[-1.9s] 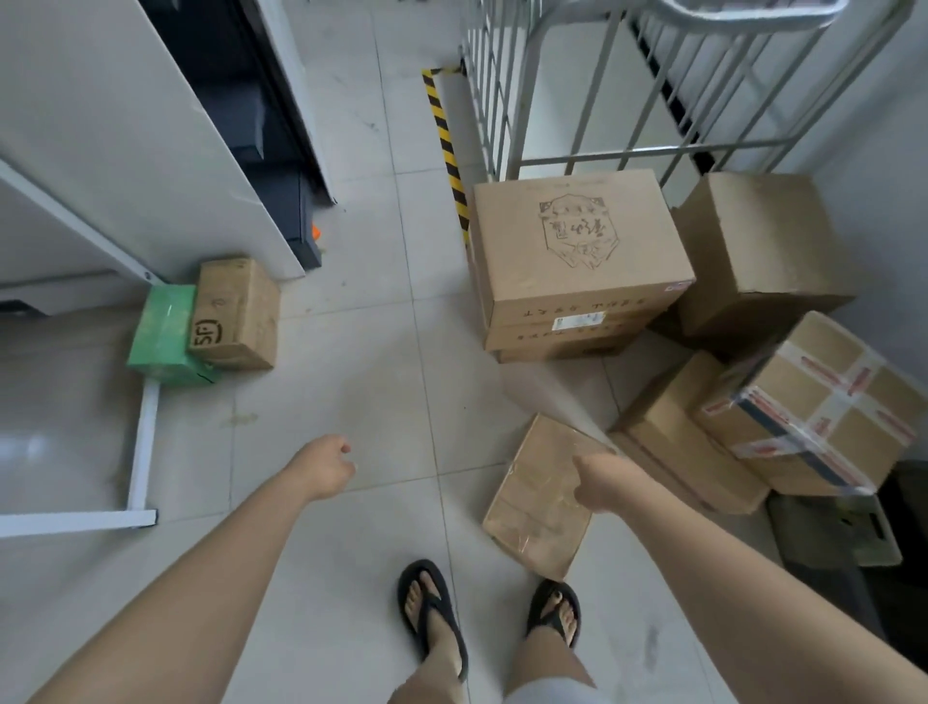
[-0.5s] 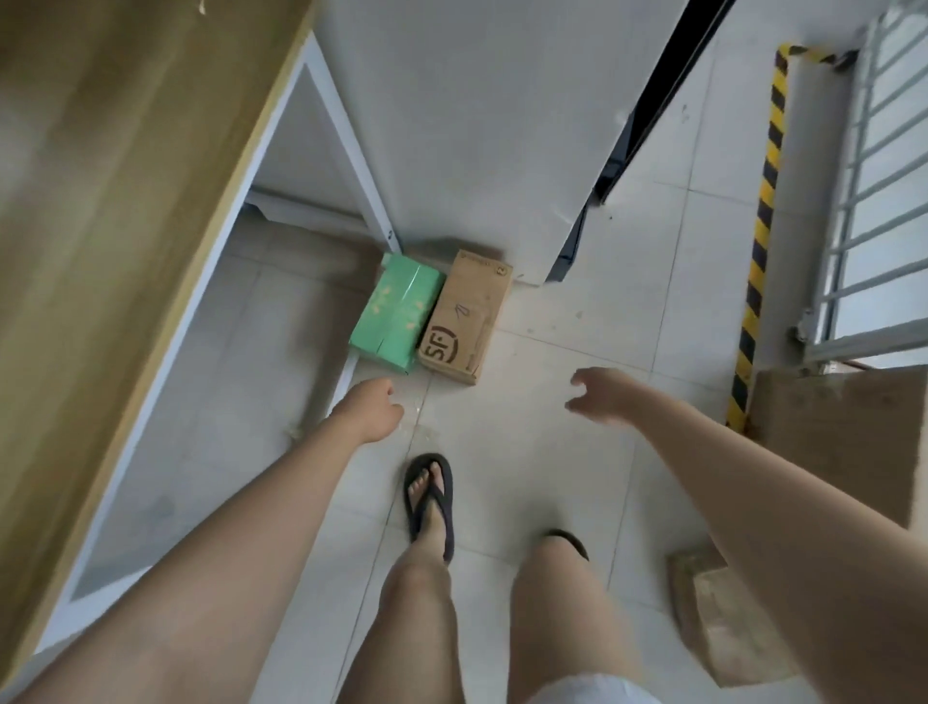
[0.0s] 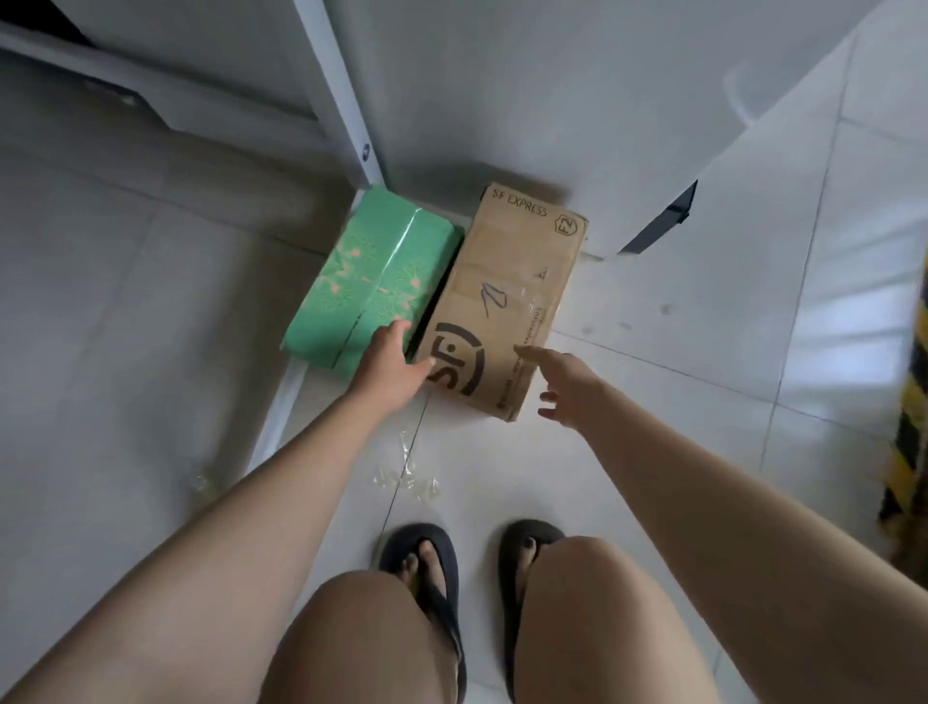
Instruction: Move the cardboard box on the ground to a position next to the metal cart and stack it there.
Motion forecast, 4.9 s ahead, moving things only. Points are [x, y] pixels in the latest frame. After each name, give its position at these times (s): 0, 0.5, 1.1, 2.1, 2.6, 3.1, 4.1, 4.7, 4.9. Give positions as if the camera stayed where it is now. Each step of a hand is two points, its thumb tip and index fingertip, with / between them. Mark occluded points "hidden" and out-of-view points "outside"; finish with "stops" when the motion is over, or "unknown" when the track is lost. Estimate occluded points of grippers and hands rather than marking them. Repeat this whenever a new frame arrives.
small SF Express cardboard box: [500, 300] [559, 354] outside outside stops
green printed box: [371, 283] [371, 283] [371, 283] [371, 283] [371, 283] [371, 283] [371, 283] [400, 283] [442, 294]
left hand: [433, 361]/[406, 327] [554, 401]/[501, 349] unknown
right hand: [513, 350]/[533, 365] [614, 426]/[610, 411] unknown

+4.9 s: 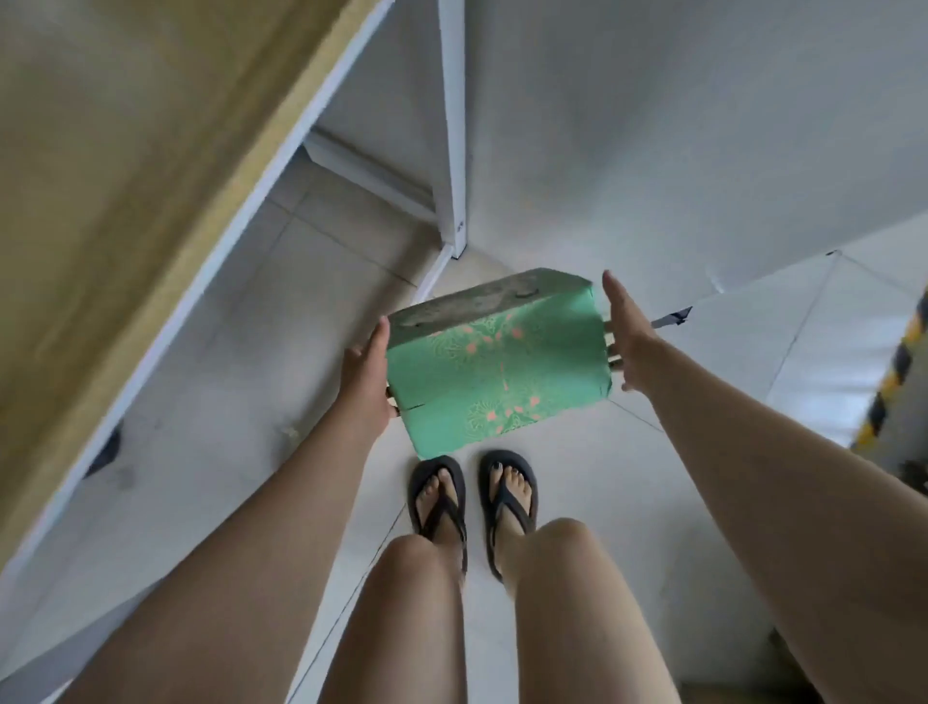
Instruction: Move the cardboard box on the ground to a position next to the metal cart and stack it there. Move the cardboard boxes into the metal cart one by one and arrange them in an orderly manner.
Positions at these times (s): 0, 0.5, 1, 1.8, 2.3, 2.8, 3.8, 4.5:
green printed box: [499, 363] [602, 400] outside outside outside stops
left hand: [390, 310]/[393, 340] [514, 635]/[513, 588] outside outside outside unknown
right hand: [602, 273]/[582, 314] [911, 665]/[890, 669] outside outside outside unknown

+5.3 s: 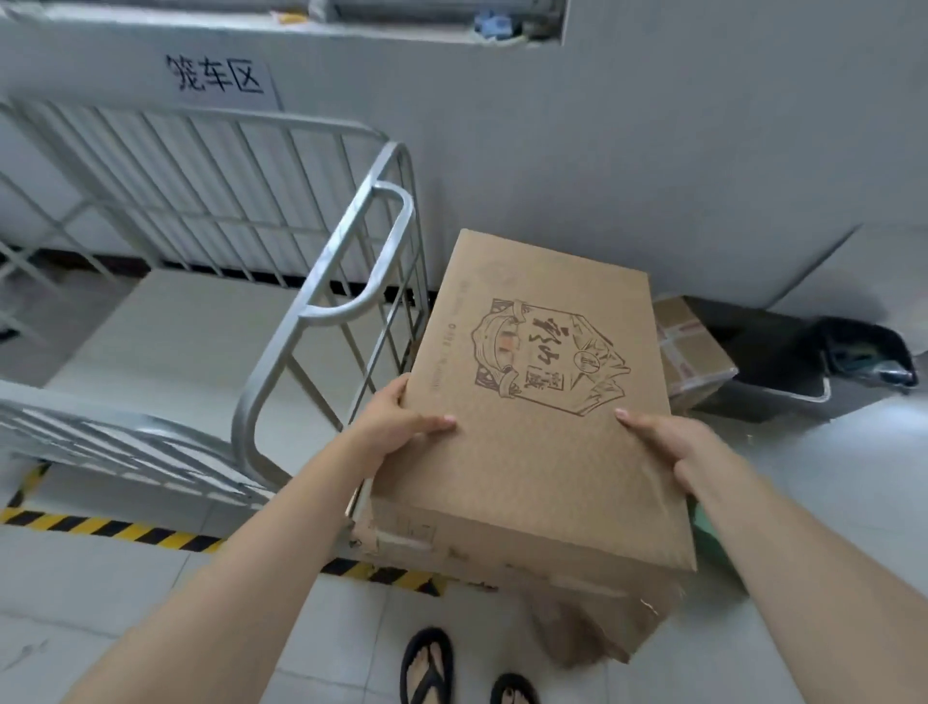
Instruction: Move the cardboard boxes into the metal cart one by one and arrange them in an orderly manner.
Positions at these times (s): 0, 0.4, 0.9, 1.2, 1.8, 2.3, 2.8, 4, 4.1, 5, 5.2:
large cardboard box with mountain emblem: [534, 421] [547, 282] [62, 131] outside outside [22, 242] [103, 301] [147, 264] [142, 264] hidden hidden
left hand: [457, 423]/[439, 388] [433, 302]/[401, 262] outside outside outside outside outside/[10, 316] [95, 292]/[101, 260] [84, 286]/[99, 258] outside outside/[49, 91]
right hand: [610, 410]/[635, 430] [662, 237]/[682, 254] [95, 0]/[205, 46] outside outside/[26, 117] [5, 183]/[43, 189] [83, 247]/[112, 241] [121, 294]/[142, 273] [113, 288]/[140, 270] [19, 176]/[85, 159] [77, 318]/[169, 297]

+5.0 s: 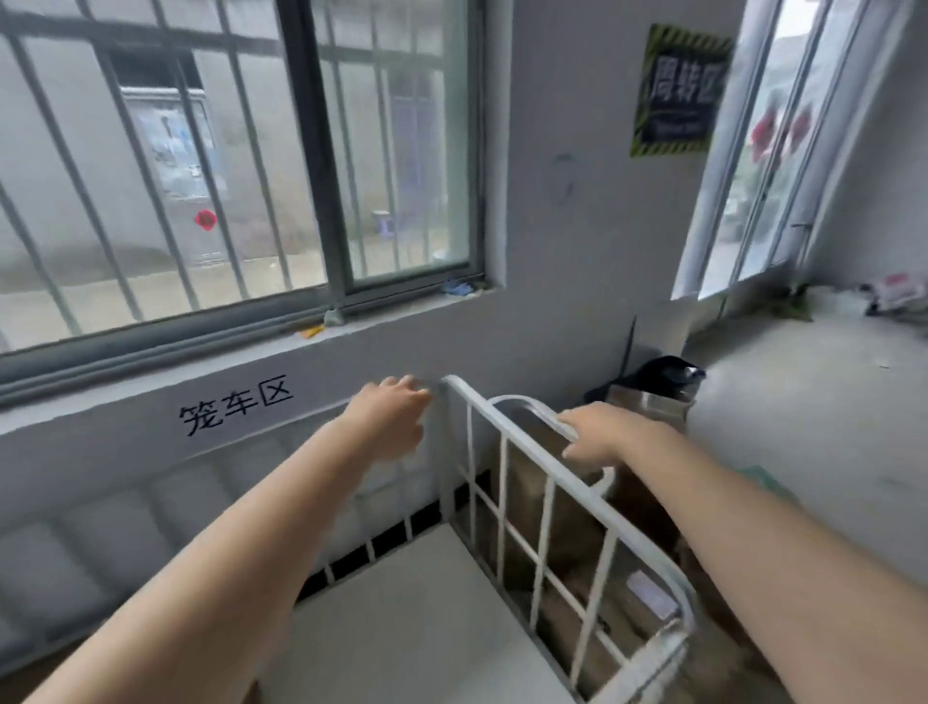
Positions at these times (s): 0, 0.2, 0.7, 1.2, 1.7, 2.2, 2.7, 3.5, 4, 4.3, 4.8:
TOP cardboard box with red lettering: [645, 610] [645, 610] [645, 610] [645, 610] [645, 610] [641, 618] [665, 586] [760, 412] [629, 395] [477, 475] [238, 591]
left hand: [421, 418]/[426, 394] [604, 394]/[600, 370] [676, 397]/[666, 384] [649, 415]/[633, 405] [660, 566]/[638, 567] [628, 661]/[624, 677] [653, 631]/[630, 656] [776, 438]/[741, 441] [671, 448]/[621, 453] [485, 619]/[421, 630] outside
right hand: [564, 451]/[560, 423] [778, 451]/[767, 421] [798, 444]/[792, 426] [739, 422]/[728, 413] [713, 524]/[707, 525] [667, 597]/[676, 598] [694, 555]/[690, 555] [813, 379]/[790, 380] [707, 344]/[674, 329] [566, 397]/[547, 379] [329, 481]/[306, 475]

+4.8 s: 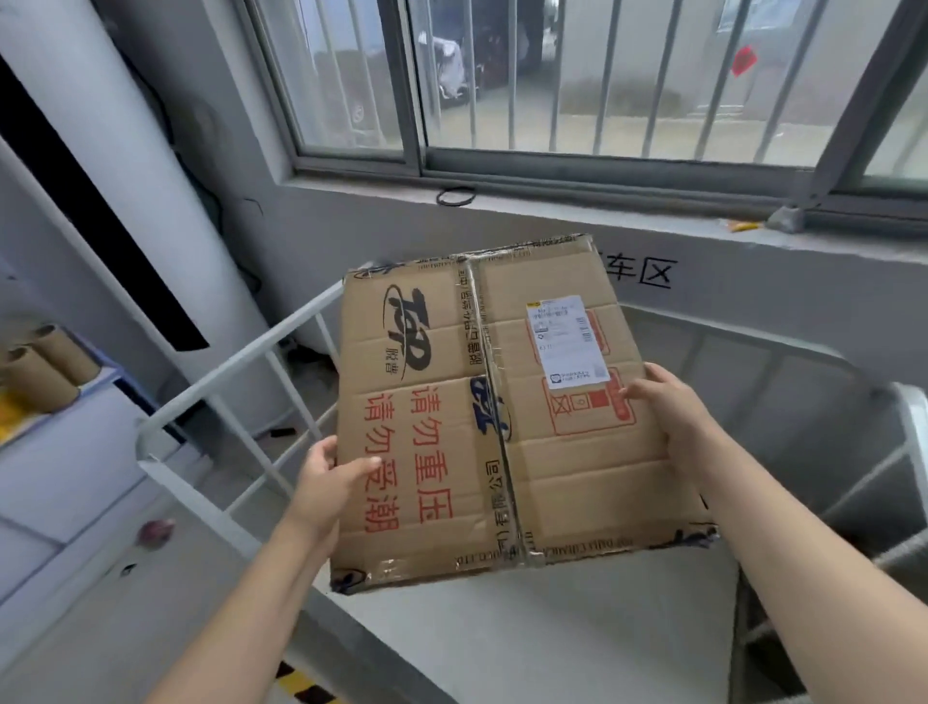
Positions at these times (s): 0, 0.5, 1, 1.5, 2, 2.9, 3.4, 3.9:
TOP cardboard box with red lettering: [505, 414] [532, 509] [588, 584] [573, 537] [570, 485] [583, 489] stops
left hand: [377, 460]/[357, 439] [469, 563]/[471, 563] [467, 622]/[507, 575] [508, 604]/[525, 559] [517, 540]/[532, 495] [554, 444]/[561, 429] [810, 542]/[927, 492] outside
right hand: [624, 395]/[610, 372] [580, 427]/[605, 415] [539, 670]/[590, 629] [524, 605]/[544, 564] [573, 558]/[594, 523] [708, 536]/[718, 489] outside unknown

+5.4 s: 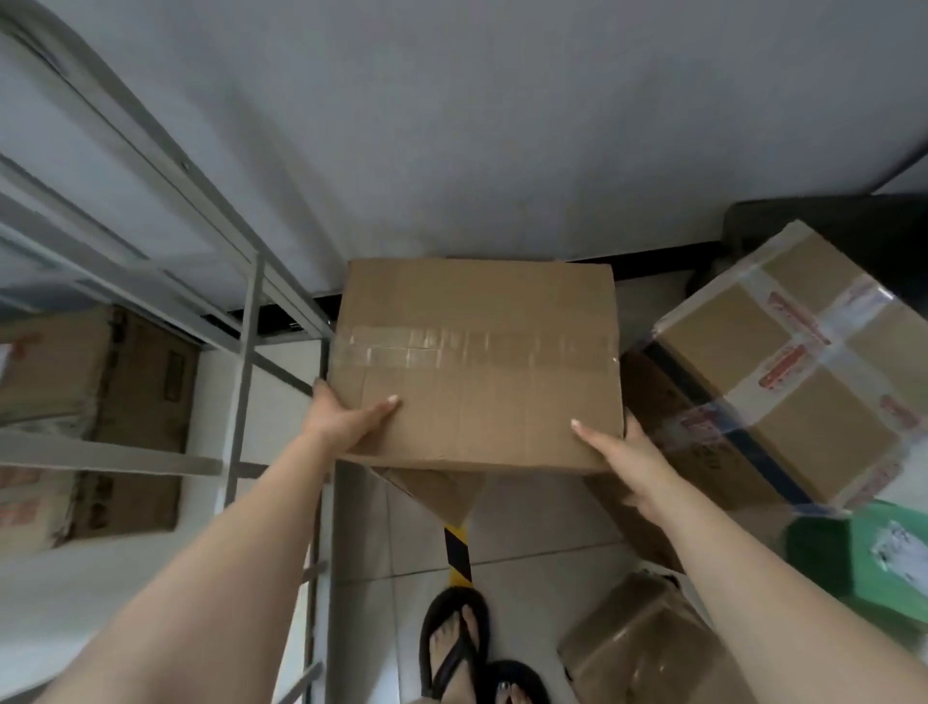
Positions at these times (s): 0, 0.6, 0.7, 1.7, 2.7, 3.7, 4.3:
plain cardboard box with clear tape: [478, 363] hidden hidden hidden outside outside outside

